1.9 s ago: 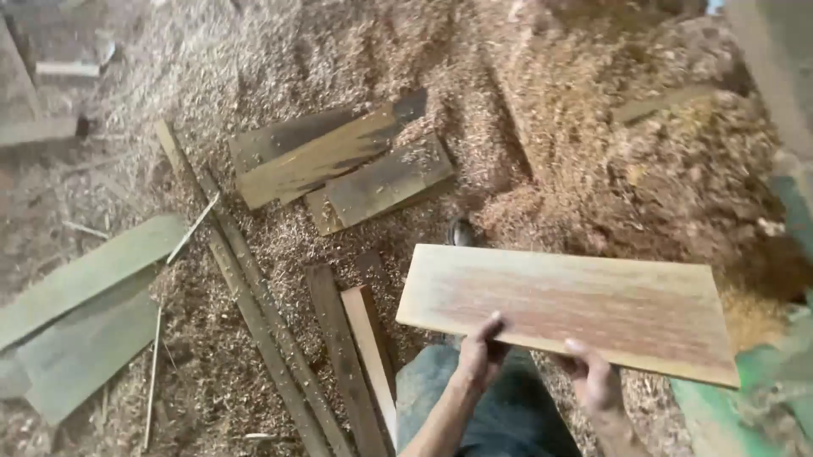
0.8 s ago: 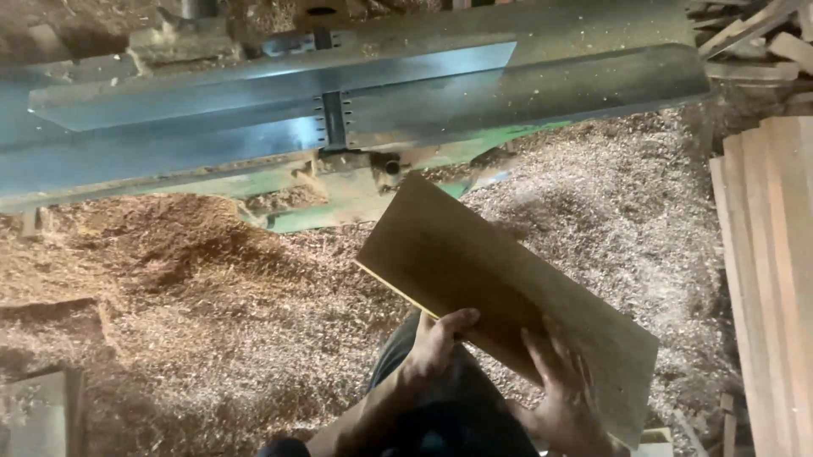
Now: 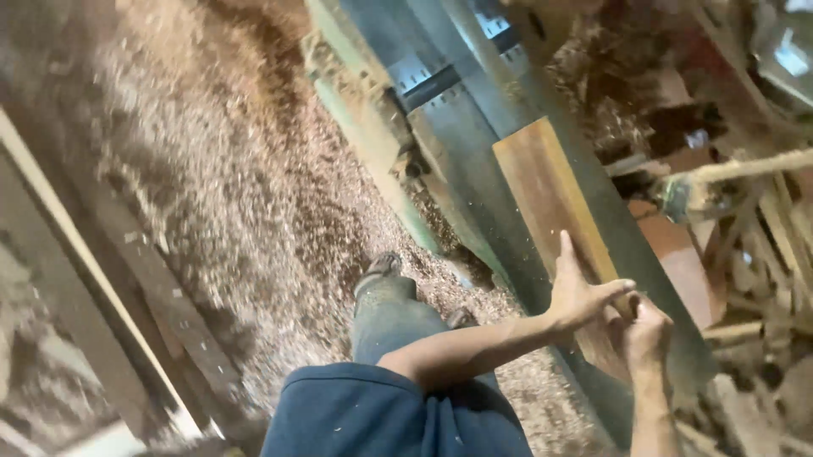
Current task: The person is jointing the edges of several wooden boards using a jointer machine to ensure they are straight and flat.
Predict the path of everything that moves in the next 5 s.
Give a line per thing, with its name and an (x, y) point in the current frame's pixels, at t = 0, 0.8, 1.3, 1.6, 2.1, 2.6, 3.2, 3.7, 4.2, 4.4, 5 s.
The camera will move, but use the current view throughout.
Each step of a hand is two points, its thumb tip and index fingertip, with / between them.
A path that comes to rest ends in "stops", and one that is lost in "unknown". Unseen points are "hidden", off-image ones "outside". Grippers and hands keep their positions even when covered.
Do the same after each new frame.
short wide board with reddish grain: (565, 241) (599, 228) (656, 278) (589, 259) (590, 229) (540, 149) (451, 7) (459, 17) (543, 166) (531, 152) (474, 62)
left hand: (626, 280)/(557, 228) (635, 276)/(669, 250) (649, 314)/(624, 293) (612, 289)/(574, 255) (671, 281)/(587, 235) (612, 186)/(539, 149) (335, 188)/(304, 189) (419, 177)/(394, 158) (615, 220)/(549, 192) (605, 200)/(541, 176) (521, 64)/(470, 62)
right hand: (603, 298)/(616, 313) (672, 319)/(681, 305) (645, 389)/(651, 318) (611, 363)/(616, 316) (637, 304)/(653, 291) (594, 226)/(608, 215) outside (500, 60)/(520, 47) (594, 254)/(624, 253) (586, 237)/(612, 235) (527, 121)/(542, 114)

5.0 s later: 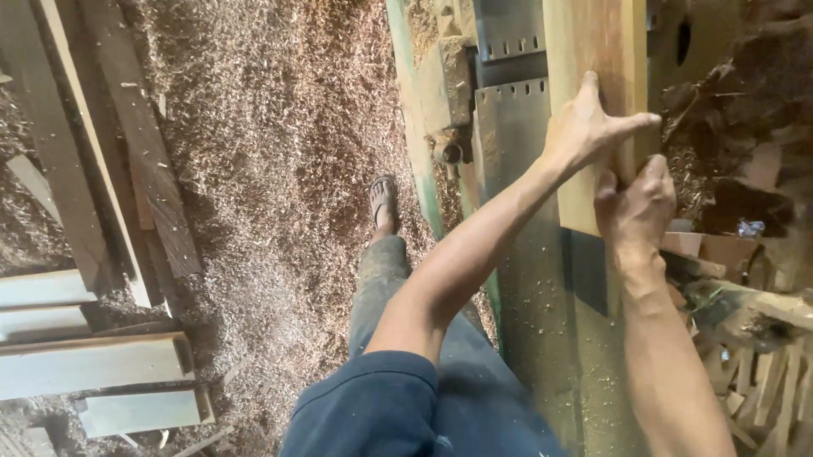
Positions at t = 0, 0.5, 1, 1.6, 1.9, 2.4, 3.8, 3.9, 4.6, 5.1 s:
short wide board with reddish grain: (594, 76) (601, 18) outside (602, 152) (592, 199) (583, 106) outside outside (327, 263) (217, 383)
left hand: (657, 115)/(588, 71) outside outside (664, 271)/(593, 188) (667, 342)/(596, 249) (666, 214)/(591, 134) (299, 230)/(293, 228) (313, 206)/(309, 204) (276, 398)/(279, 390) outside
right hand: (617, 174)/(638, 174) (623, 24)/(644, 9) outside (614, 290)/(634, 292) (610, 333)/(634, 342) (615, 243)/(638, 245) unknown

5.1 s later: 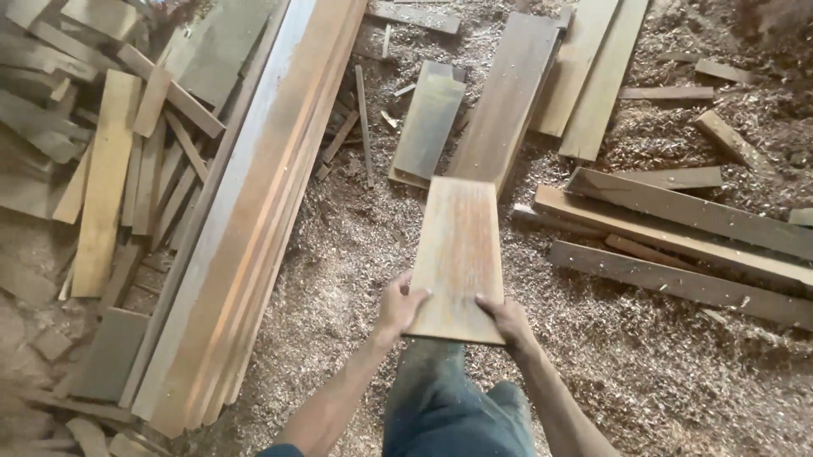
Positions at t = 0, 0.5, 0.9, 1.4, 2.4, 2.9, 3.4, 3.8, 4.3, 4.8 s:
short wide board with reddish grain: (457, 260) (419, 98) stops
left hand: (430, 292)/(422, 274) (470, 276)/(456, 260) (606, 330)/(591, 315) (787, 385)/(766, 369) outside outside outside outside outside outside
right hand: (475, 299)/(482, 310) (608, 342)/(607, 341) outside outside outside unknown

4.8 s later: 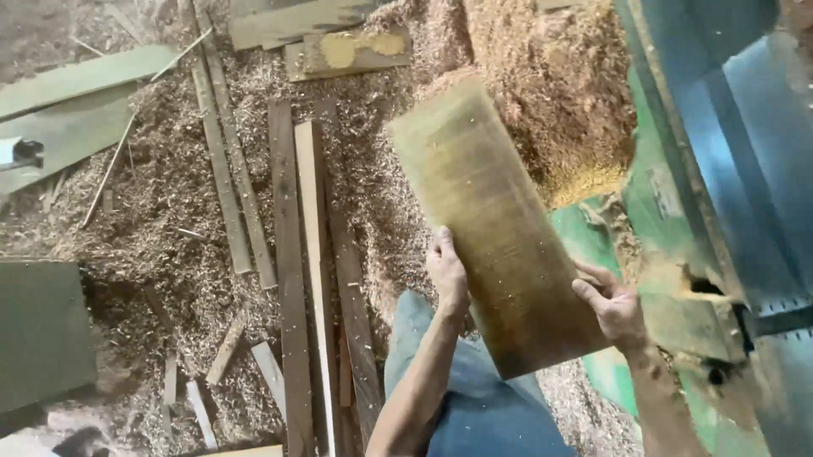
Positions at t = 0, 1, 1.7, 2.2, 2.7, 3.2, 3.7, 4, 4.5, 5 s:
short wide yellowish-brown board: (498, 228) outside outside outside outside outside outside outside outside outside
left hand: (445, 228)/(457, 238) outside outside outside outside outside outside outside outside outside
right hand: (570, 283)/(573, 263) outside outside outside outside outside outside outside outside outside

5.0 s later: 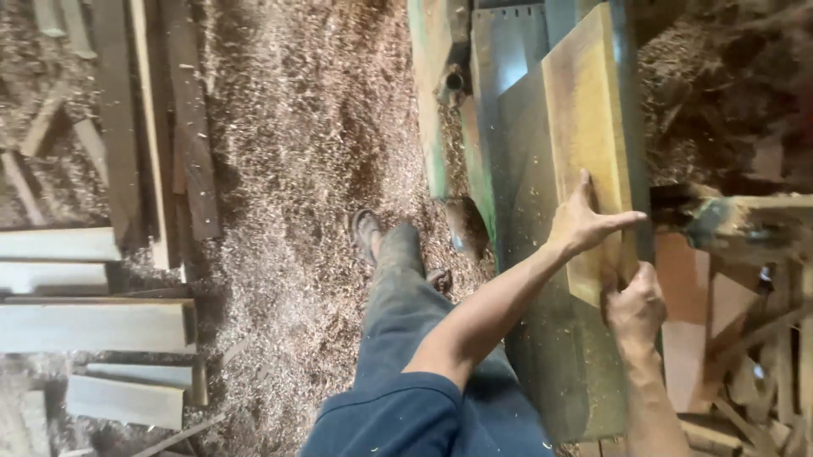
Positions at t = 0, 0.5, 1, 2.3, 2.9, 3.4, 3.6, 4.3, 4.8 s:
short wide yellowish-brown board: (587, 159) (574, 25) outside (562, 40) outside outside outside outside (564, 20)
left hand: (642, 213)/(582, 167) (601, 56)/(584, 51) outside (617, 121)/(565, 97) outside outside outside (610, 55)/(558, 56) (616, 79)/(566, 79)
right hand: (607, 262)/(631, 272) (589, 139)/(623, 145) outside (587, 192)/(614, 201) (578, 32)/(597, 21) outside outside (592, 168)/(616, 168) (585, 182)/(615, 190)

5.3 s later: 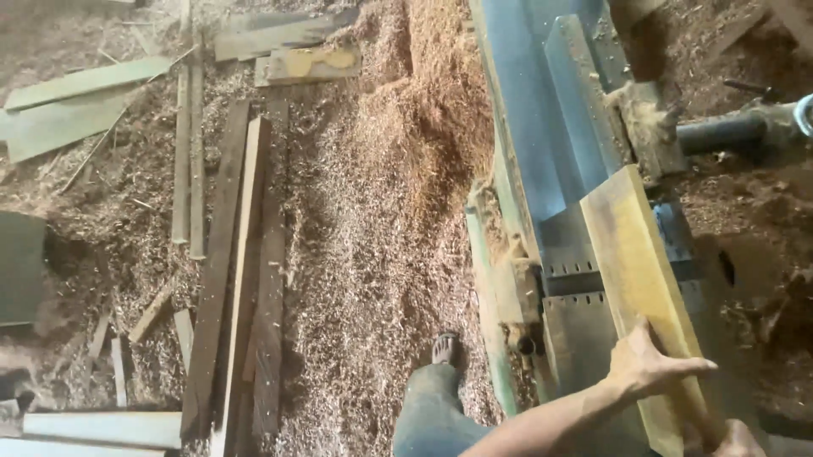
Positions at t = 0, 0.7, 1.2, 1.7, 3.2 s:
short wide yellowish-brown board: (645, 311) (596, 174) (509, 149) (350, 431) outside
left hand: (716, 362)/(656, 338) (645, 187)/(610, 194) (492, 199)/(461, 184) outside/(350, 426) outside
right hand: (692, 431)/(705, 439) (641, 267)/(670, 267) (588, 211)/(615, 207) (453, 403)/(459, 404) (320, 368)/(328, 366)

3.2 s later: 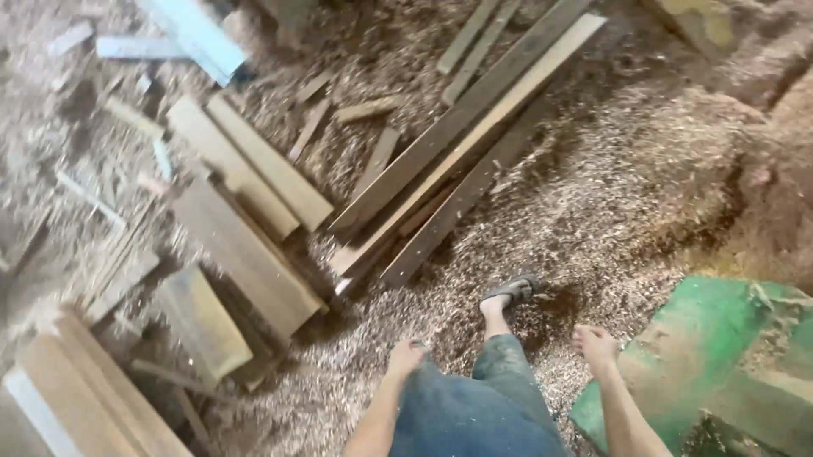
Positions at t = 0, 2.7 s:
short brown board with yellow sawdust patch: (699, 22) (682, 2)
left hand: (426, 349)/(424, 340) outside
right hand: (576, 326)/(578, 328) (734, 1)/(729, 7)

